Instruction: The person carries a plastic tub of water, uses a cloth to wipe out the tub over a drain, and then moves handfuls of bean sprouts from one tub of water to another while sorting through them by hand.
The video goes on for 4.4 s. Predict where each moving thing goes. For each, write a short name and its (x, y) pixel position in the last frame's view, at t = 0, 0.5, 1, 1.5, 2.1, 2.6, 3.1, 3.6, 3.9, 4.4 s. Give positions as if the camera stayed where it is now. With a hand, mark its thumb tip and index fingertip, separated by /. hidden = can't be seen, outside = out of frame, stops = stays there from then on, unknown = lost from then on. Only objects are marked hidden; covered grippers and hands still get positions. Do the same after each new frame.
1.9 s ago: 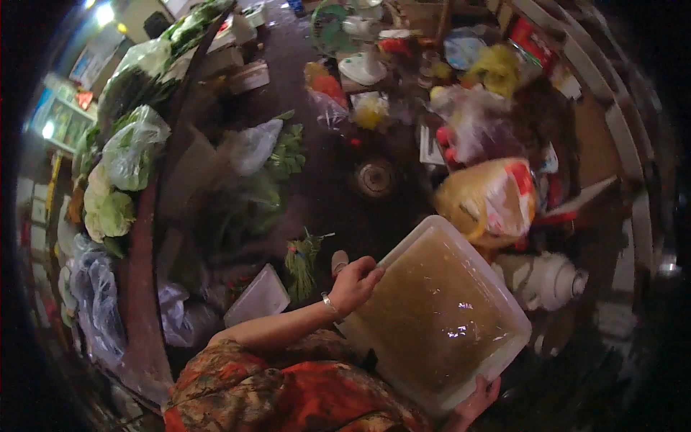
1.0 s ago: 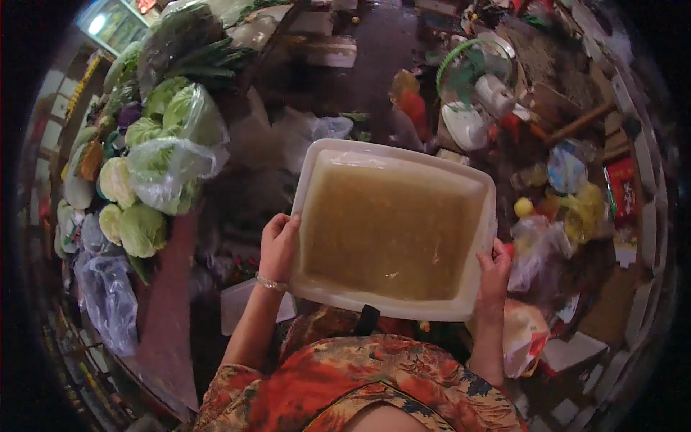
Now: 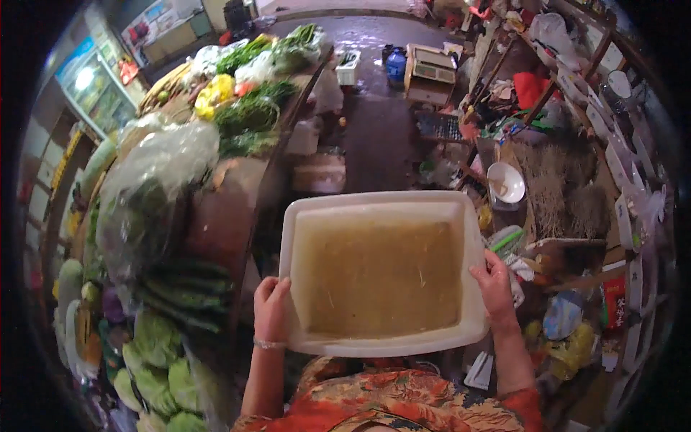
white rectangular plastic tub: (382, 274) (401, 166) (412, 96) (424, 56) (416, 30) (412, 17) (403, 16) (396, 12) (395, 5) (401, 0)
left hand: (288, 277)/(289, 286) (330, 157)/(328, 166) (377, 79)/(372, 84) (400, 41)/(397, 46) (397, 20)/(395, 23) (390, 16)/(389, 18) (385, 10)/(383, 12) (380, 8)/(378, 10) (379, 2)/(378, 3) outside
right hand: (472, 266)/(471, 249) (476, 183)/(474, 176) (478, 129)/(481, 130) (476, 76)/(478, 80) (456, 46)/(457, 48) (443, 24)/(444, 27) (432, 26)/(432, 27) (418, 19)/(418, 19) (414, 10)/(414, 11) (417, 7)/(418, 8)

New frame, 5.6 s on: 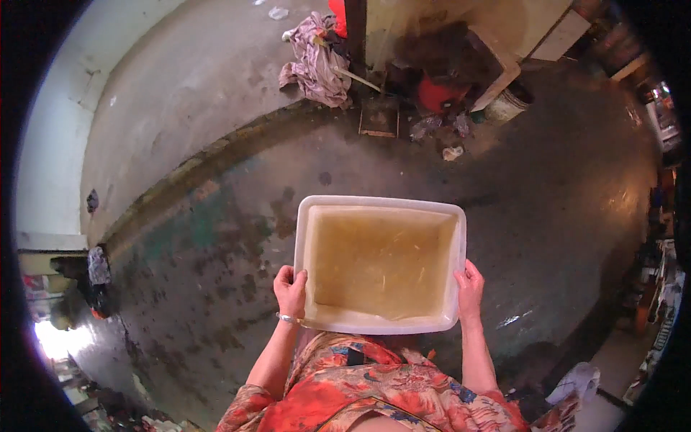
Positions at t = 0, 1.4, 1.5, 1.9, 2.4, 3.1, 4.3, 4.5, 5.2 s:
white rectangular plastic tub: (380, 265) (318, 149) (318, 152) (317, 144) (317, 144) (317, 144) (317, 144) (317, 144) (317, 155)
white plastic pipe: (358, 79) (358, 79) (358, 79) (358, 79) (355, 97) (349, 129) (430, 123) (431, 121) (436, 117)
rusty square drain cover: (379, 117) (379, 117) (379, 117) (379, 117) (379, 117) (412, 151) stops
left hand: (302, 272)/(299, 280) (285, 181)/(286, 184) (284, 185)/(285, 188) (303, 177)/(294, 177) (376, 166)/(373, 161) (378, 163)/(377, 160) (382, 162)/(382, 159) (378, 158)/(377, 156) (285, 186)/(283, 188)
right hand: (454, 274)/(455, 259) (345, 130)/(344, 129) (344, 134)/(344, 132) (375, 112)/(372, 100) (385, 95)/(378, 87) (431, 123)/(428, 119) (438, 115)/(436, 114) (428, 121)/(420, 116) (346, 139)/(348, 140)

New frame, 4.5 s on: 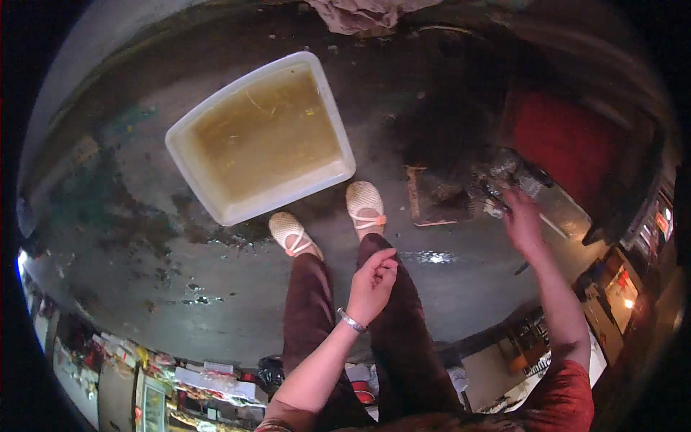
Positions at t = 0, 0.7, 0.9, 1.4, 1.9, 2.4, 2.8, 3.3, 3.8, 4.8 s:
white rectangular plastic tub: (261, 138) (264, 138) (279, 143) (350, 172) (413, 183) (437, 223) (463, 263) (505, 322) (545, 380) hidden
white plastic pipe: (510, 189) (518, 176) stops
left hand: (389, 269)/(389, 251) (196, 186)/(193, 185) (205, 196)/(201, 195) (253, 218)/(244, 215) (285, 222)/(271, 216) (276, 293)/(255, 289) (275, 361)/(251, 356) outside unknown
right hand: (511, 210)/(508, 188) (339, 127)/(342, 122) (362, 128)/(362, 125) (443, 155)/(441, 154) (487, 161)/(482, 161) (494, 181)/(487, 179) (503, 194)/(496, 193) (514, 202)/(502, 199) (508, 198)/(497, 200) (514, 175)/(500, 171)

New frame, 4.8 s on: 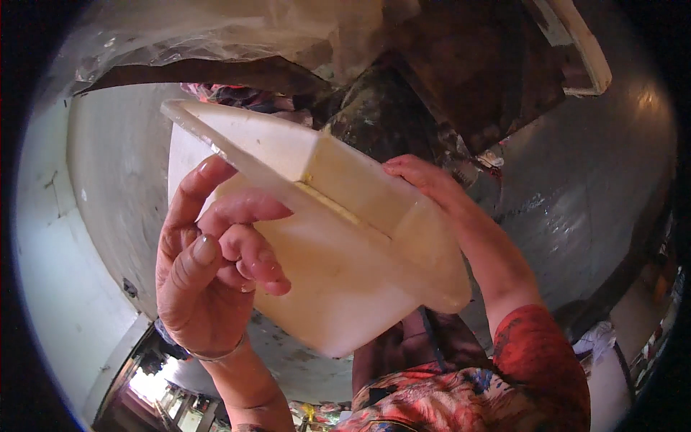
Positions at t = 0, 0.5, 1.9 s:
white rectangular plastic tub: (318, 232) (312, 246) (301, 336)
left hand: (188, 234)/(219, 159) (248, 298)/(243, 286) (302, 385)/(305, 378)
right hand: (386, 166)/(383, 169) (388, 181)/(386, 181) (441, 236)/(438, 231)

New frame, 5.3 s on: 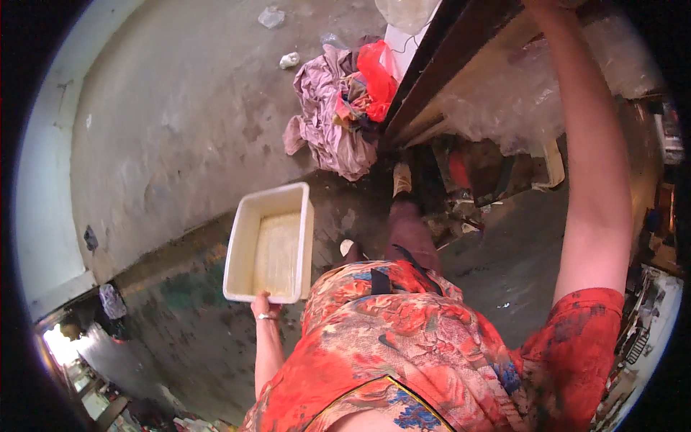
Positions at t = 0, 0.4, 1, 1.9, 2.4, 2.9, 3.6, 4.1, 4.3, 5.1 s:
white rectangular plastic tub: (270, 244) (293, 234) (324, 310) (380, 406) (406, 418) outside outside outside outside outside
left hand: (267, 293)/(265, 288) (282, 292)/(273, 285) (340, 366)/(326, 361) outside outside outside outside outside outside outside

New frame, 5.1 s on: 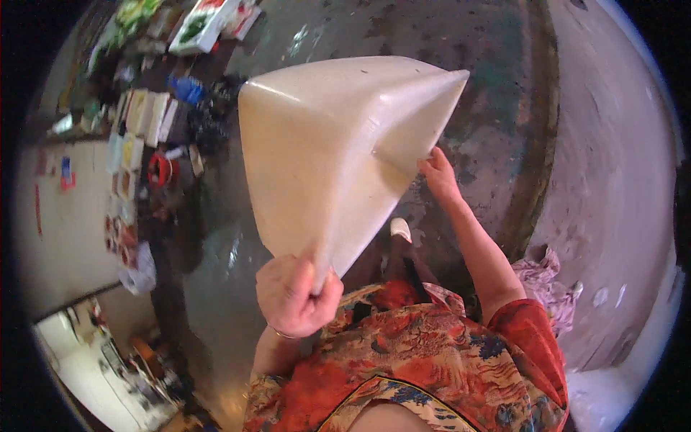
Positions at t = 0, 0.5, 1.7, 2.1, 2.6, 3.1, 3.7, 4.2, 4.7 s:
white rectangular plastic tub: (335, 162) (362, 103) (439, 146) (364, 54) (244, 27) (216, 38) (165, 89) (157, 114) (158, 123)
left hand: (326, 264)/(318, 237) (349, 251)/(374, 245) (276, 279)/(279, 277) (233, 159)/(233, 158) (242, 181)/(245, 181) (207, 113)/(209, 116) (219, 114)/(226, 116) (229, 83)/(238, 90) (197, 48)/(203, 54)
right hand: (421, 161)/(422, 150) (421, 117)/(422, 97) (427, 135)/(437, 141) (386, 52)/(390, 63) (272, 9)/(280, 14) (235, 16)/(240, 18) (177, 61)/(181, 62) (172, 93)/(174, 94) (171, 100)/(175, 102)

